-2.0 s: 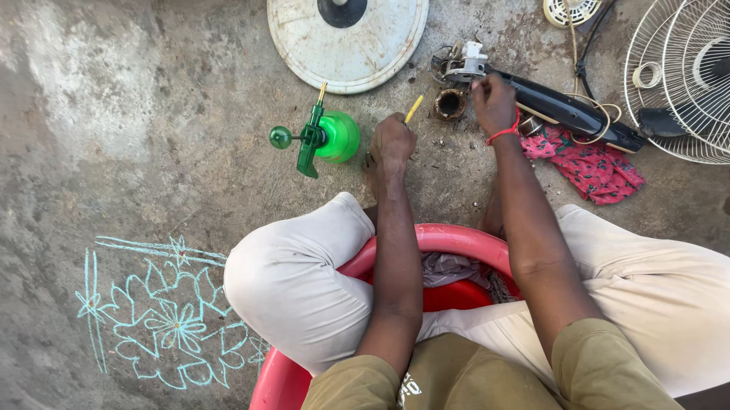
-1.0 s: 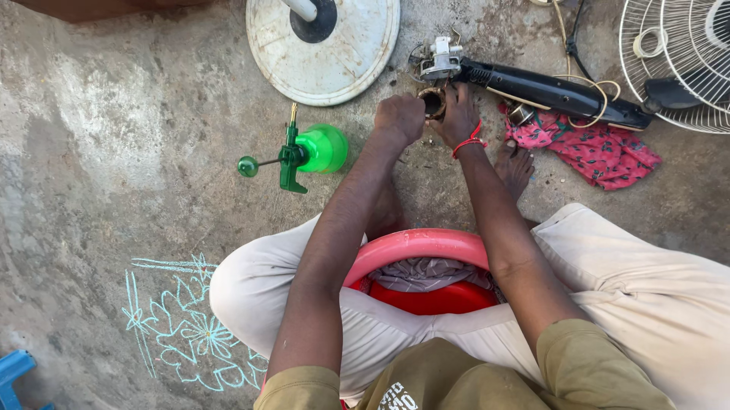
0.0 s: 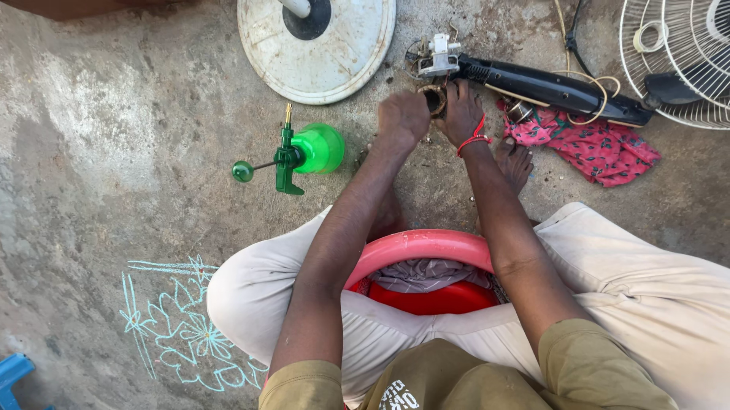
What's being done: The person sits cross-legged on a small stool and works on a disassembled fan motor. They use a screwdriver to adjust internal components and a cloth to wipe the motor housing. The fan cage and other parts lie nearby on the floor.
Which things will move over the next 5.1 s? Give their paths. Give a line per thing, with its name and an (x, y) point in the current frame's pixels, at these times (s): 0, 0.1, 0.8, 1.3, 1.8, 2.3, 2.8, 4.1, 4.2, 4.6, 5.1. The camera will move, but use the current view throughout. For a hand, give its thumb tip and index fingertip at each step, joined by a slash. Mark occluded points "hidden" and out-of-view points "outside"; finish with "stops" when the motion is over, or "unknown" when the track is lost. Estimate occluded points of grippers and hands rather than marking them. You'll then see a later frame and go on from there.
green-handled screwdriver with yellow shaft: hidden hidden hidden hidden hidden (432, 95) (421, 61) (378, 96) stops
rusty fan motor stator: (432, 100) (434, 99) (435, 99) (442, 102) (434, 92) (441, 101) (462, 94) (499, 63) (499, 60) (499, 55) (498, 38)
pink patterned cloth: (591, 147) (591, 147) (591, 147) (591, 147) (591, 147) (591, 147) (591, 147) (591, 147) (591, 147) (591, 147) (591, 125)
left hand: (422, 109)/(412, 120) (424, 116)/(417, 117) (427, 116)/(420, 121) (434, 107)/(427, 104) (437, 114)/(432, 122) (422, 111)/(415, 110) (402, 80)/(405, 78) (430, 115)/(444, 105) (480, 133)/(486, 126) (522, 139)/(522, 132) (477, 95)/(489, 88)
right hand: (435, 122)/(448, 83) (435, 120)/(449, 81) (437, 123)/(451, 84) (435, 124)/(450, 84) (445, 109)/(449, 82) (436, 124)/(455, 81) (474, 95)/(476, 75) (540, 46)/(499, 43) (541, 44)/(500, 40) (541, 38)/(501, 38) (540, 19)/(500, 20)

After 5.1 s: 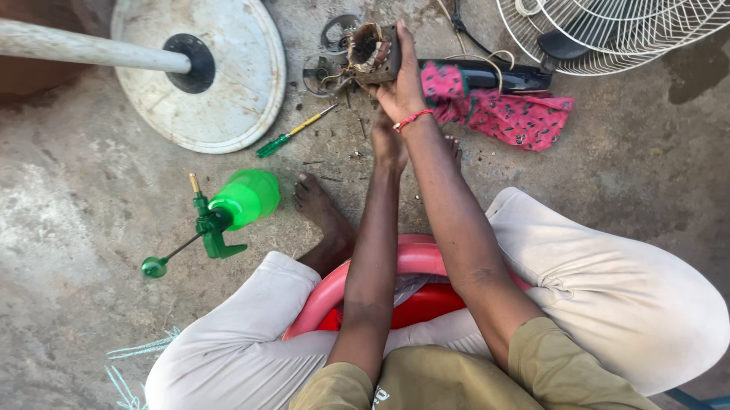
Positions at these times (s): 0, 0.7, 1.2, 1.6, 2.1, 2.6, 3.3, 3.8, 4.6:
rusty fan motor stator: (373, 54) (398, 62) (395, 72) (390, 75) (391, 75) (396, 64) (397, 62) (403, 62) (405, 60)
pink patterned cloth: (493, 109) (383, 82) (380, 90) (376, 92) (370, 88) (332, 84) (383, 114) (386, 118) (365, 115)
left hand: (384, 104)/(394, 93) (407, 105)/(373, 73) (375, 111)/(384, 88) (363, 90)/(373, 72) (358, 116)/(374, 103) (321, 96)/(299, 93) (362, 112)/(360, 96) (372, 100)/(369, 84) (338, 95)/(329, 81)
right hand: (405, 25)/(373, 32) (405, 36)/(382, 44) (404, 40)/(388, 41) (388, 47)/(384, 41) (395, 37)/(392, 45) (411, 18)/(403, 35) (409, 19)/(400, 34) (405, 23)/(397, 38) (404, 25)/(407, 30)

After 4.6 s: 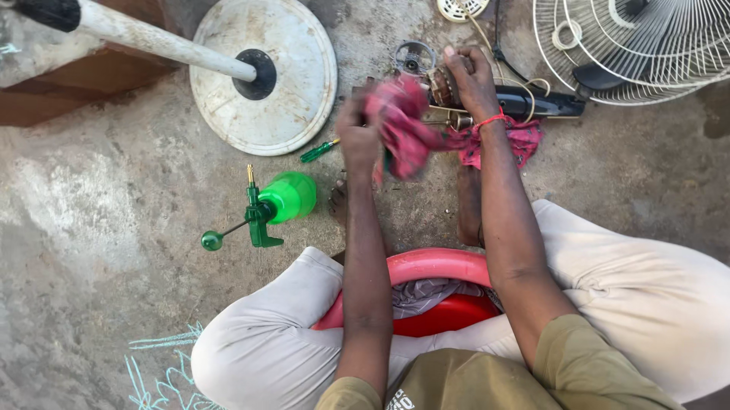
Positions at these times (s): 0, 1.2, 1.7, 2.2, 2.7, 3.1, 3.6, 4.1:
rusty fan motor stator: (446, 85) (423, 94) (393, 112) (392, 125) (391, 126) (391, 124) (387, 127) (393, 128)
pink patterned cloth: (408, 125) (455, 172) (455, 172) (455, 172) (464, 169) (440, 198) (372, 129) (388, 133)
left hand: (385, 107)/(378, 95) (434, 141)/(385, 97) (368, 121)/(389, 120) (366, 123)/(391, 108) (365, 121)/(393, 105) (364, 118)/(394, 101) (368, 120)/(396, 105) (374, 118)/(403, 104)
right hand: (449, 55)/(450, 60) (404, 106)/(430, 51) (375, 131)/(396, 75) (432, 100)/(435, 95) (438, 224)/(420, 208) (439, 186)/(438, 186) (404, 141)/(391, 130) (419, 137)/(416, 131)

